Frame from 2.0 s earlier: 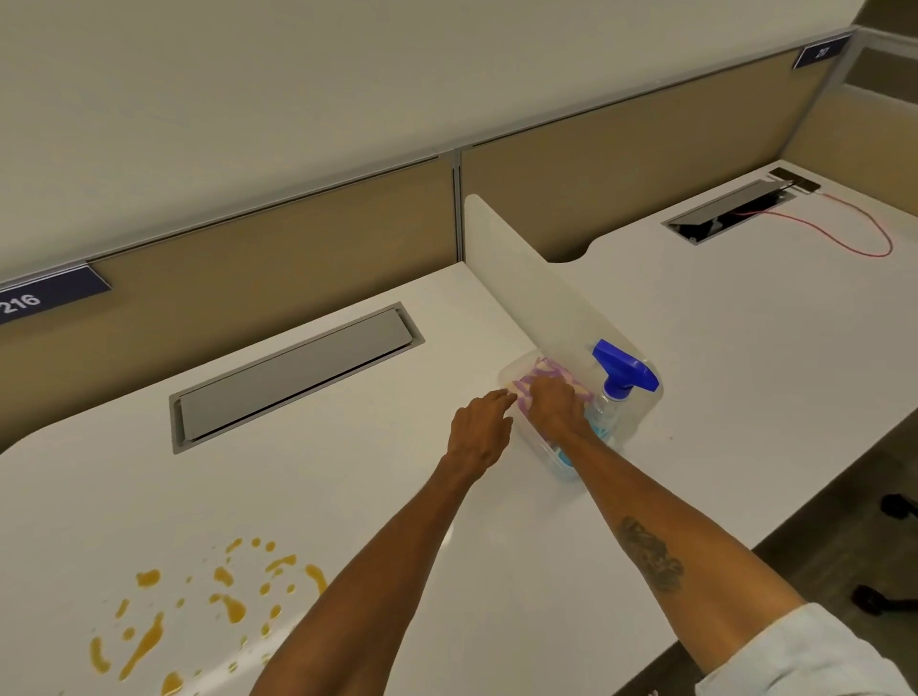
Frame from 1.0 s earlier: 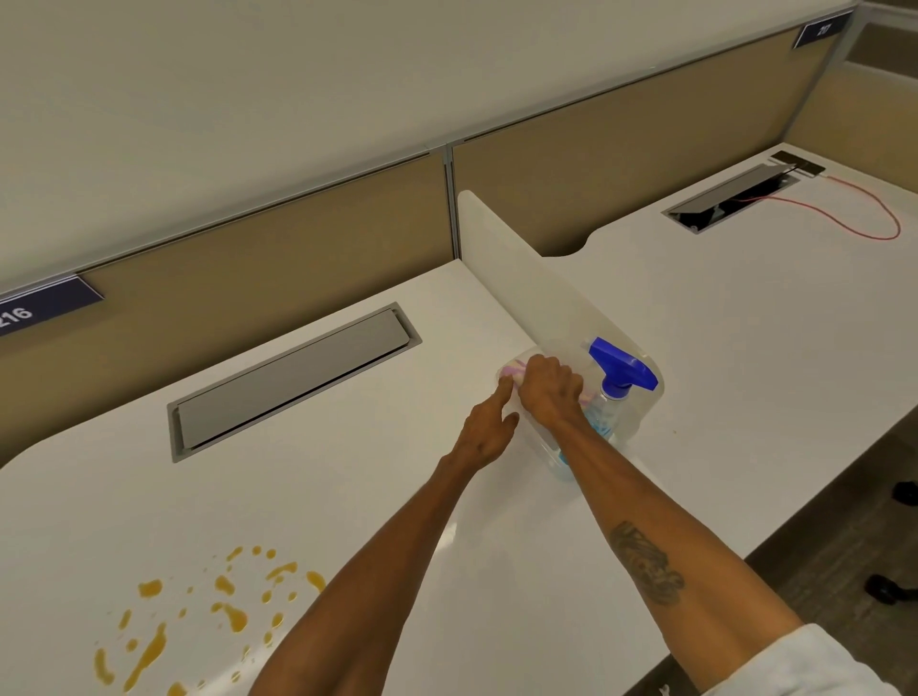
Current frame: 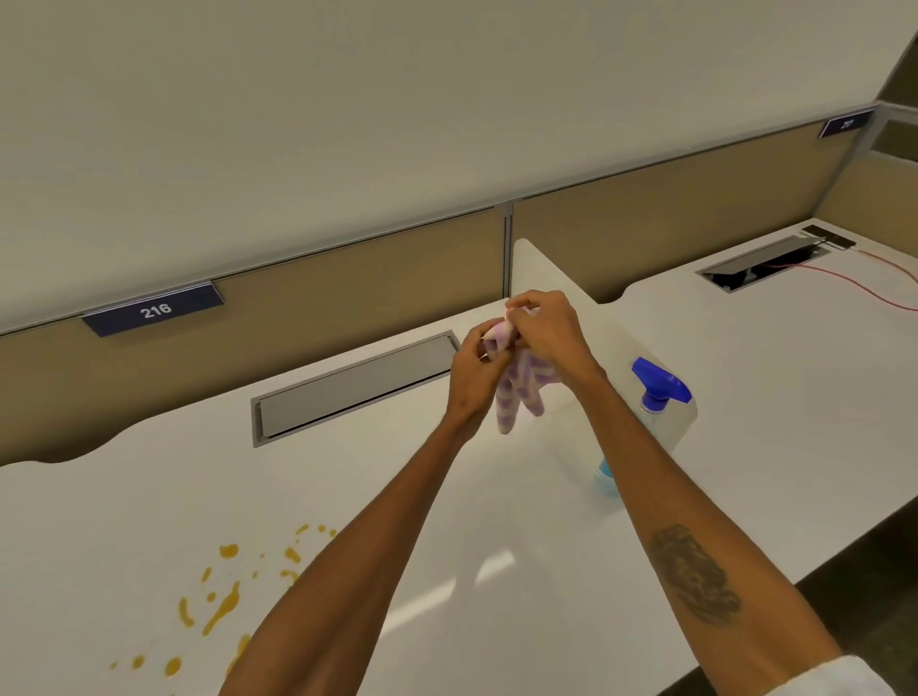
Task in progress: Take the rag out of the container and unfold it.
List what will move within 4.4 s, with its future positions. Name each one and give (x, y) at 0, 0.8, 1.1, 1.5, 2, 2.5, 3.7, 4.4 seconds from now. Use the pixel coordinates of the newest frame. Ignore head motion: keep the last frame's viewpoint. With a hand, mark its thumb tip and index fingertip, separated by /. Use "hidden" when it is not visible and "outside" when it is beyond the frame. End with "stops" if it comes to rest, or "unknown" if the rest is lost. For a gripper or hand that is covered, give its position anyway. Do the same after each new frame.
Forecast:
purple and cream zigzag rag: (519, 379) (245, 433) (123, 451) (62, 473) (151, 506) (239, 517) (208, 515) (260, 516)
left hand: (507, 341)/(501, 331) (201, 382)/(228, 358) (66, 452)/(99, 384) outside/(31, 455) (86, 502)/(98, 488) (175, 533)/(205, 508) (161, 512)/(191, 461) (237, 458)/(266, 449)
right hand: (508, 303)/(506, 309) (215, 383)/(232, 378) (91, 392)/(113, 384) (24, 423)/(67, 401) (165, 477)/(130, 438) (242, 493)/(227, 469) (143, 443)/(166, 409) (264, 467)/(280, 387)

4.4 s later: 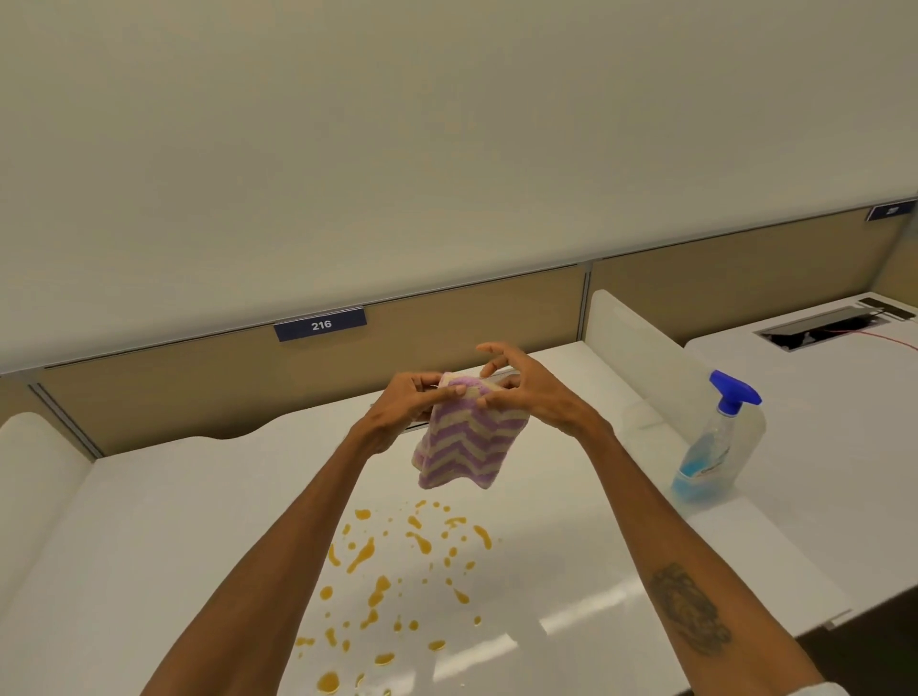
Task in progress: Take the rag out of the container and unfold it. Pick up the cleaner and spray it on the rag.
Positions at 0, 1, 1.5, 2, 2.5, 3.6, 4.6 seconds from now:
purple and cream zigzag rag: (468, 433) (533, 432) (511, 412) (454, 388) (379, 371) (333, 332) (343, 326)
blue spray cleaner bottle: (711, 443) (715, 448) (717, 413) (601, 392) (438, 463) (421, 438) (430, 494)
left hand: (465, 389)/(469, 394) (531, 390)/(532, 395) (503, 371)/(507, 376) (444, 345)/(445, 346) (363, 327)/(370, 331) (312, 272)/(322, 280) (314, 267)/(323, 272)
right hand: (479, 397)/(482, 354) (710, 419)/(733, 412) (714, 377)/(730, 377) (570, 330)/(582, 325) (399, 394)/(415, 378) (378, 353)/(393, 367) (375, 425)/(394, 431)

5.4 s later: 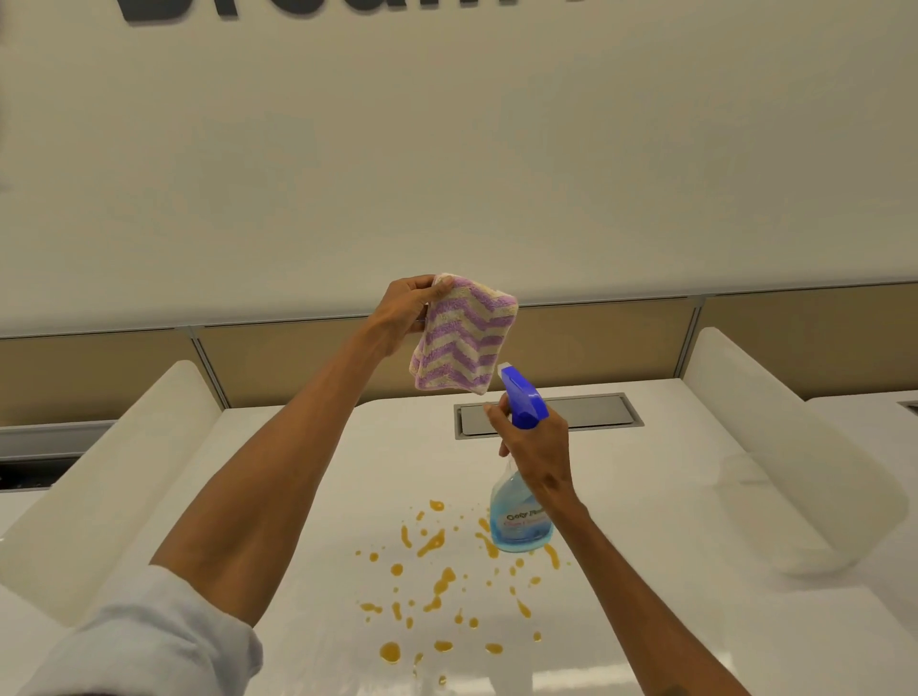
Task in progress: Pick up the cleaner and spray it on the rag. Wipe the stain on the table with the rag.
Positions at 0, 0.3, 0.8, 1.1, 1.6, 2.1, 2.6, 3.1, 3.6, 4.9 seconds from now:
purple and cream zigzag rag: (463, 336) (490, 342) (575, 397) (645, 460) (729, 524) (742, 532) (712, 526) (628, 531) (524, 504) (564, 580)
blue spray cleaner bottle: (521, 479) (552, 495) (642, 489) (753, 537) (848, 576) (840, 567) (852, 573) stops
left hand: (452, 283)/(455, 288) (480, 291)/(481, 295) (573, 352)/(578, 356) (648, 412)/(649, 419) (736, 478)/(737, 486) (743, 486)/(746, 492) (710, 480)/(715, 486) (627, 475)/(638, 483) (506, 431)/(523, 443) (358, 542)/(348, 517)
right hand: (493, 409)/(503, 412) (522, 417)/(529, 408) (634, 424)/(641, 410) (747, 470)/(751, 454) (856, 525)/(857, 499) (850, 513)/(861, 494) (846, 548)/outside (717, 528)/(685, 523) (557, 497)/(552, 487) (580, 565)/(576, 559)

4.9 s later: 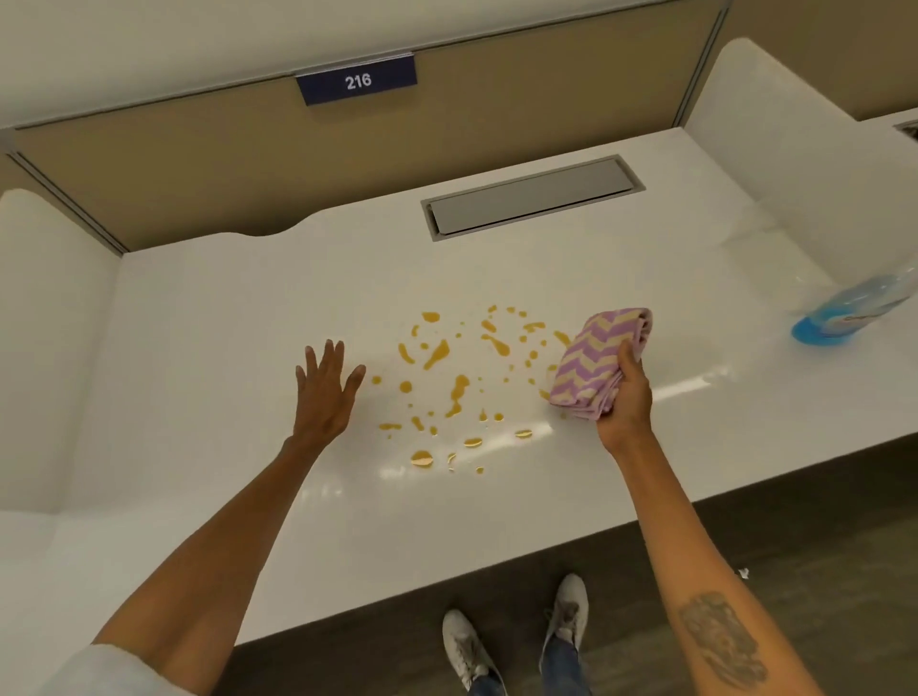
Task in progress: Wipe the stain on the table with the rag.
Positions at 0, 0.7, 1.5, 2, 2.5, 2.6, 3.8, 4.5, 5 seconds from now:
purple and cream zigzag rag: (597, 363) (599, 354) (591, 332) (518, 309) (562, 274) (521, 263) (460, 319) (409, 374) (382, 379)
left hand: (358, 371)/(336, 348) (330, 399)/(307, 377) (327, 397)/(312, 372) (327, 398)/(314, 372) (330, 395)/(317, 369) (329, 394)/(316, 368) (324, 394)/(315, 368) (320, 398)/(309, 372) (326, 401)/(311, 373)
right hand: (618, 346)/(605, 341) (555, 341)/(573, 325) (552, 324)/(567, 300) (489, 323)/(488, 303) (521, 282)/(528, 261) (485, 273)/(493, 254) (433, 335)/(432, 312) (396, 399)/(381, 370) (354, 409)/(349, 377)

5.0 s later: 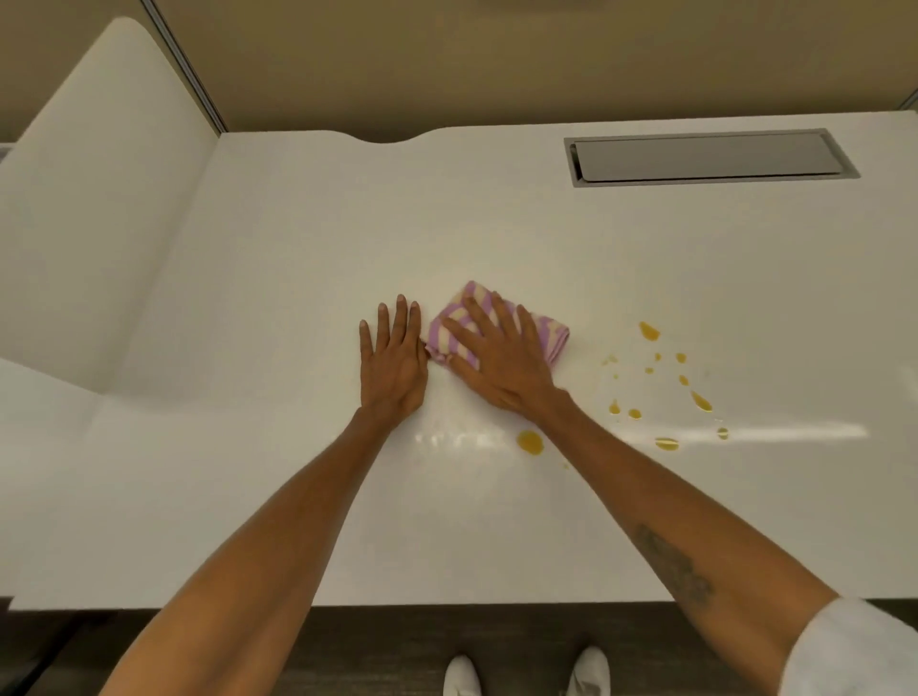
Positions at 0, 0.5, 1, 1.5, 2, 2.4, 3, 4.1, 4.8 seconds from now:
purple and cream zigzag rag: (495, 332) (530, 343) (608, 424) (563, 503) (586, 442) (906, 473) (696, 473) (779, 341) (707, 414)
left hand: (419, 342)/(408, 305) (394, 358)/(389, 322) (395, 365)/(388, 328) (405, 368)/(391, 334) (420, 396)/(400, 362) (425, 392)/(407, 359) (420, 396)/(404, 362) (427, 393)/(412, 358) (425, 392)/(412, 356)
right hand: (454, 359)/(454, 319) (475, 365)/(483, 327) (568, 450)/(561, 401) (541, 549)/(525, 487) (556, 473)/(545, 424) (838, 470)/(853, 421) (668, 505)/(651, 449) (732, 347)/(717, 312) (687, 444)/(665, 399)

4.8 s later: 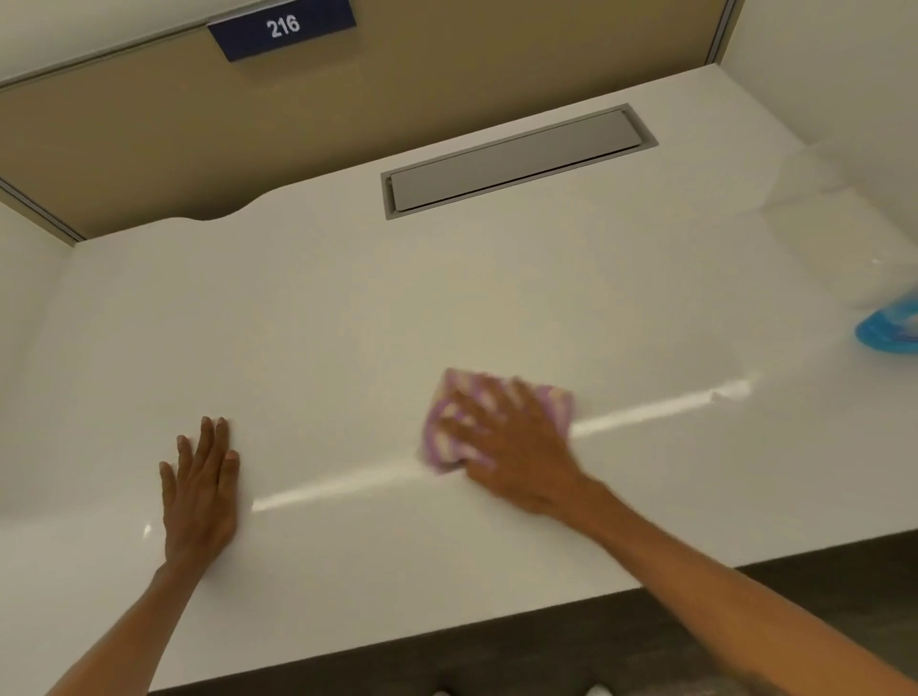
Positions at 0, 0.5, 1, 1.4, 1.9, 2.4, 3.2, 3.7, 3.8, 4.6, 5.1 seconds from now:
purple and cream zigzag rag: (492, 422) (470, 403) (502, 455) (617, 476) (334, 444) (617, 328) (491, 276) (490, 230) (433, 238) (357, 312) (314, 490)
right hand: (474, 457)/(450, 416) (410, 420)/(427, 376) (478, 486)/(462, 442) (556, 461)/(592, 420) (317, 463)/(313, 429) (567, 322)/(587, 294) (460, 288)/(460, 269) (445, 236)/(451, 214) (398, 252)/(401, 228) (327, 332)/(313, 311) (304, 540)/(278, 517)

